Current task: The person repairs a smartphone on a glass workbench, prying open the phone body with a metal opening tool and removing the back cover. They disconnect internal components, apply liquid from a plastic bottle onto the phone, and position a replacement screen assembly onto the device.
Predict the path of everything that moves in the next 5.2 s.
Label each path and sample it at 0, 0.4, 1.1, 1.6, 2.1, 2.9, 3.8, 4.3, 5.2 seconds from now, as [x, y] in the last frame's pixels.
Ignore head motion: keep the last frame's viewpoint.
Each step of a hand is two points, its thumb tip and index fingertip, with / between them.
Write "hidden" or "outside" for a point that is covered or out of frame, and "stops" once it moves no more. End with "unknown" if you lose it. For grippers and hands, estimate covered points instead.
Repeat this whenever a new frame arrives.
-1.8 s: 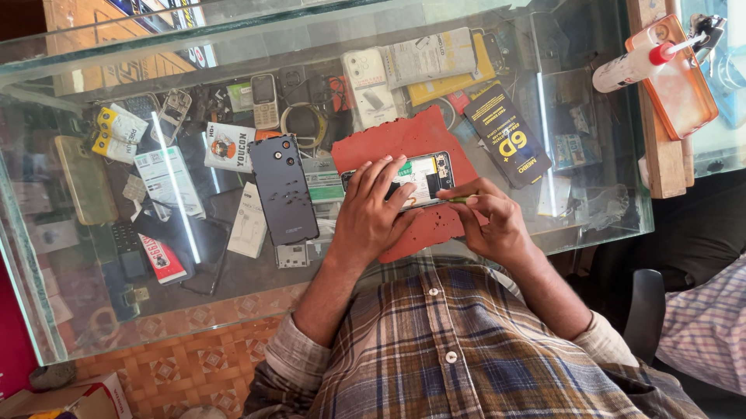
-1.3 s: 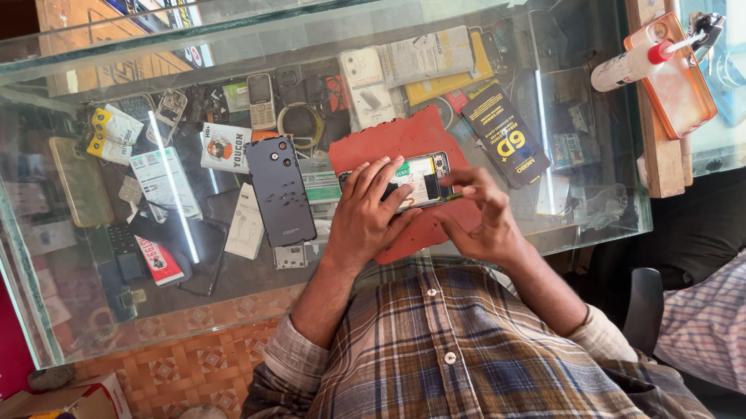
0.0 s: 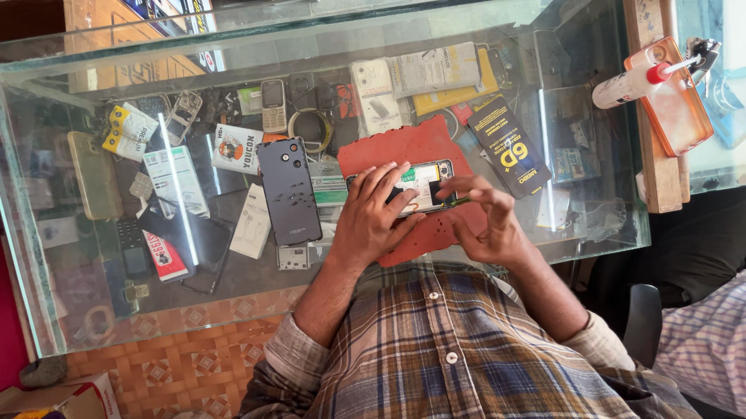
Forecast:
green screwdriver: [459, 200] [463, 202] [552, 146] [568, 112] [596, 107] stops
opened smartphone with mint-green frame: [403, 190] [403, 190] [403, 190] [403, 190] [404, 191] [425, 241] [397, 181] [393, 183] [390, 187]
left hand: [424, 216]/[411, 195] [423, 214]/[411, 193] [443, 204]/[440, 201] [443, 201]/[437, 192] [277, 200]/[269, 187] [443, 243]/[442, 207] [385, 163]/[394, 184] [390, 164]/[397, 178] [390, 170]/[397, 190]
right hand: [451, 217]/[472, 194] [446, 214]/[478, 190] [559, 165]/[577, 128] [562, 148]/[576, 125] [437, 214]/[442, 157] [437, 212]/[445, 201] [445, 220]/[433, 196] [447, 215]/[440, 184] [450, 212]/[437, 187]

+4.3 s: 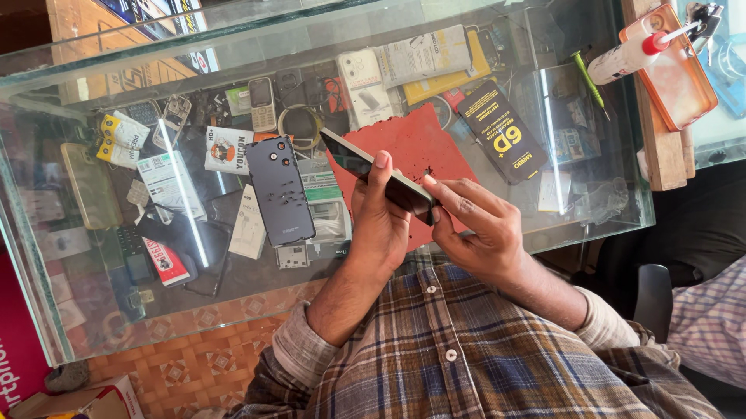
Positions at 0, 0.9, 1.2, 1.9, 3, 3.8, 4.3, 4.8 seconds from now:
left hand: [379, 157]/[387, 171] [379, 163]/[389, 183] [381, 167]/[388, 181] [375, 162]/[403, 178] [380, 163]/[391, 171] [393, 167]/[387, 172] [407, 173]/[381, 162] [405, 171]/[385, 159]
right hand: [438, 206]/[428, 175] [442, 203]/[426, 178] [443, 200]/[433, 185] [445, 205]/[430, 176] [444, 206]/[425, 173] [454, 207]/[435, 179] [459, 220]/[443, 199] [471, 215]/[458, 200]

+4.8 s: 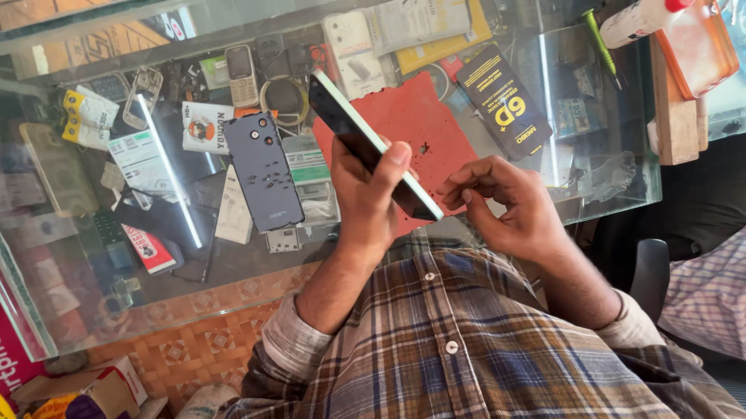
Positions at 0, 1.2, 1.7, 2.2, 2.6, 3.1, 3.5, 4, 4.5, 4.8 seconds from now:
opened smartphone with mint-green frame: [373, 147] [380, 173] [377, 186] [387, 197] [394, 177] [355, 133] [407, 152] [408, 159] stops
black metal tweezers: hidden hidden hidden hidden [471, 120] [517, 128] [542, 152] [529, 145] [532, 150] [517, 170]
left hand: [400, 150]/[377, 136] [356, 151]/[400, 151] [362, 175]/[357, 134] [372, 210]/[391, 195] [389, 224]/[399, 159] [385, 155]/[358, 135] [422, 162]/[402, 144] [444, 168]/[413, 158] stops

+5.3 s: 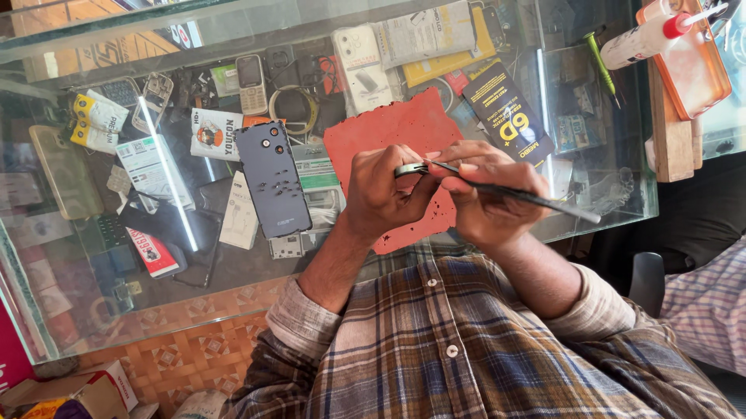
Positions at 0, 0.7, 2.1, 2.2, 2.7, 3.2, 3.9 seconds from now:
opened smartphone with mint-green frame: [411, 170] [410, 176] [428, 183] [430, 182] [421, 181] [427, 177] [412, 167]
black metal tweezers: [513, 193] [514, 186] [540, 201] [540, 209] [527, 221] [535, 207] [486, 223]
left hand: [446, 174]/[417, 168] [446, 178]/[414, 170] [460, 186]/[427, 175] [462, 186]/[429, 174] [458, 182]/[426, 171] [462, 181]/[429, 171] [445, 172]/[416, 166]
right hand: [448, 183]/[472, 167] [447, 179]/[469, 167] [472, 190]/[490, 178] [467, 187]/[488, 177] [453, 187]/[476, 179] [464, 181]/[483, 174] [432, 188]/[453, 180]

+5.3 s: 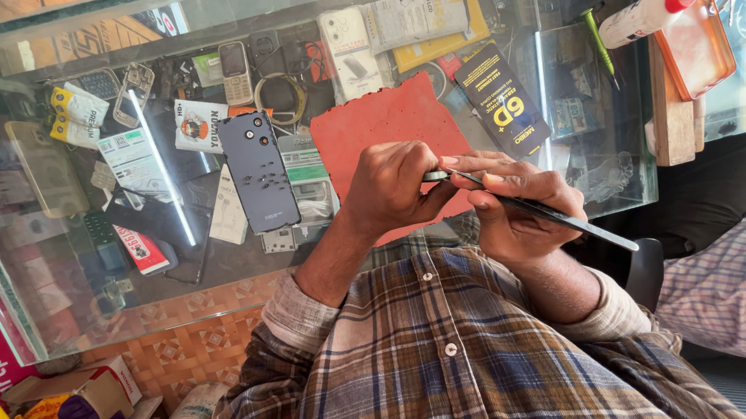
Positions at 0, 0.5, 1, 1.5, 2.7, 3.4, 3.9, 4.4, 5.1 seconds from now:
opened smartphone with mint-green frame: [437, 177] [445, 170] [460, 168] [411, 138] [384, 128] [386, 126] [385, 125] [388, 127] [423, 139]
black metal tweezers: [539, 209] [510, 248] [581, 183] [588, 161] [519, 111] stops
left hand: [464, 179]/[427, 169] [468, 178]/[431, 169] [482, 178]/[448, 160] [374, 143]/[343, 121] [367, 103]/[335, 87] [372, 98]/[344, 95] [374, 97]/[345, 97] [376, 99]/[345, 98] [439, 121]/[404, 104]
right hand: [476, 192]/[492, 179] [453, 197]/[475, 189] [489, 171]/[508, 164] [519, 152]/[529, 148] [468, 163]/[454, 139] [458, 164]/[439, 140] [460, 159]/[440, 137] [457, 167]/[444, 150] [465, 176]/[454, 156]

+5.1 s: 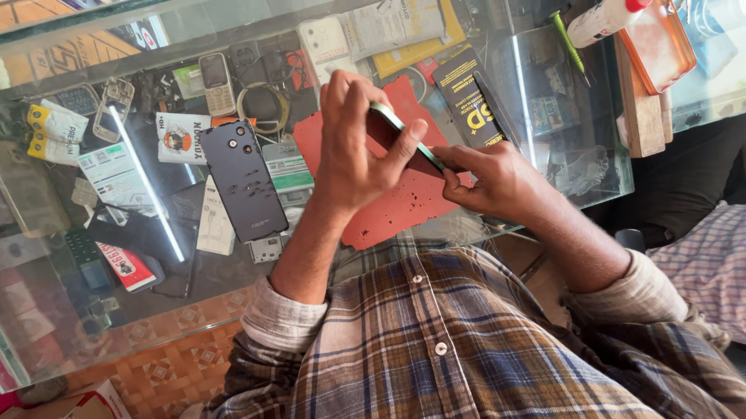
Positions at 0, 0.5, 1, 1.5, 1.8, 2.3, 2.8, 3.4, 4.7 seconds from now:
opened smartphone with mint-green frame: [406, 141] [414, 154] [399, 155] [409, 167] [422, 176] [435, 187] [442, 189] [376, 148] [324, 152]
left hand: [419, 122]/[384, 106] [412, 178]/[415, 125] [433, 179]/[368, 114] [433, 192]/[391, 131] [439, 195]/[407, 143] [445, 201]/[425, 159] [452, 202]/[445, 164] [420, 181]/[332, 98] [337, 141]/[262, 100]
right hand: [449, 175]/[437, 156] [439, 160]/[431, 124] [441, 163]/[432, 141] [453, 185]/[442, 168] [462, 210]/[443, 174] [470, 215]/[456, 187] [468, 211]/[465, 193] [450, 154]/[431, 139] [399, 168]/[378, 149]

